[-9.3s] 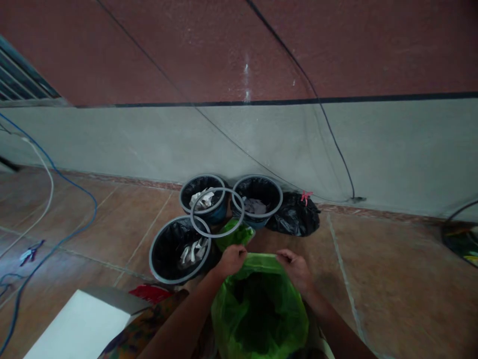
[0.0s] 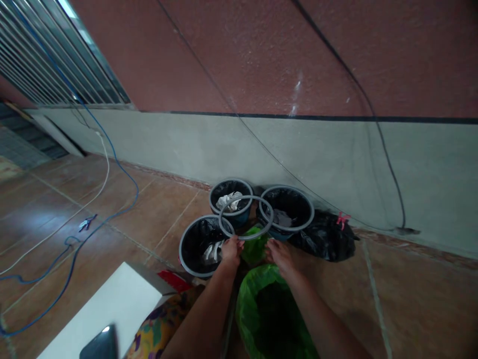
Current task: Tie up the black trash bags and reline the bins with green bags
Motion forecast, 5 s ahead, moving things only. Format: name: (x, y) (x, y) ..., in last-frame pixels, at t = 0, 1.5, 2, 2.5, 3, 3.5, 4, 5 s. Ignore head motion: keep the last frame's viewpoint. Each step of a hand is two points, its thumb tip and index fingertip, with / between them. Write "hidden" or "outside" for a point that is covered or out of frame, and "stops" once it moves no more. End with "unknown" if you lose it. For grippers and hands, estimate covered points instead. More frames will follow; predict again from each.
grey bin rim ring: (246, 217) (274, 317) (270, 318) (276, 326) (280, 324) stops
right hand: (268, 241)/(266, 242) (320, 329)/(310, 317) (316, 358)/(308, 354) (339, 346)/(332, 332) (327, 330)/(325, 325) (325, 325)/(322, 323) (324, 321)/(325, 313) (285, 277)/(276, 260)

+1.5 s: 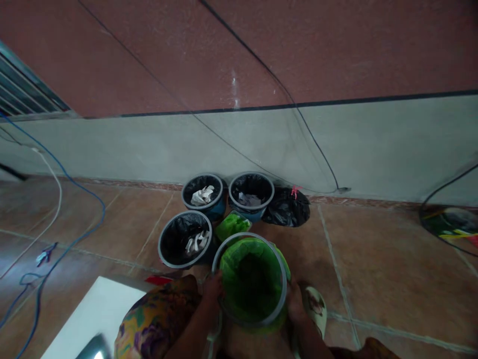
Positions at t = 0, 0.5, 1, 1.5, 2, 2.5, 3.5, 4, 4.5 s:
grey bin rim ring: (249, 280) (246, 282) (250, 285) (255, 284) (256, 281) (255, 282) (257, 282) (257, 284) (264, 298)
right hand: (282, 276)/(278, 271) (282, 298)/(279, 299) (293, 282)/(292, 276) (288, 276)/(289, 274) (288, 274)/(287, 274) (286, 271)/(288, 266) (255, 247)/(247, 236) (247, 245)/(241, 242) unknown

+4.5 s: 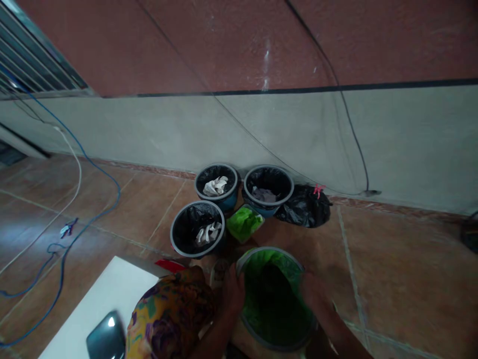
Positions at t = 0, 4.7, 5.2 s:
green bin liner: (275, 297) hidden (280, 272)
grey bin rim ring: (276, 298) (278, 285) (278, 285)

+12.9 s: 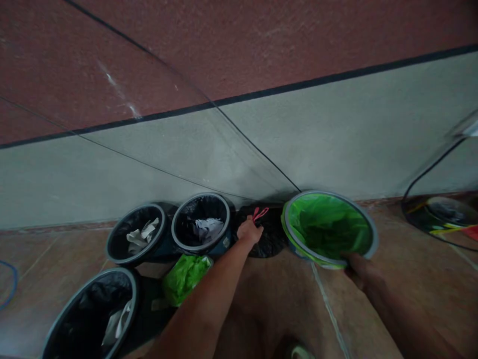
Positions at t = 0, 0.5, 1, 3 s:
green bin liner: (329, 228) (285, 217) (281, 221) (260, 258)
teal plastic bin: (327, 235) (285, 222) (280, 227) (259, 277)
grey bin rim ring: (331, 227) (286, 216) (282, 221) (261, 254)
black trash bag with pink tie: (263, 232) (243, 236) (227, 237) (227, 237)
black-lined bin with grey paper: (202, 225) (202, 225) (202, 225) outside
left hand: (262, 229)/(253, 219) (245, 237)/(237, 229) (214, 253)/(216, 256) outside
right hand: (338, 249)/(341, 251) (287, 236)/(287, 238) (279, 240)/(279, 245) unknown

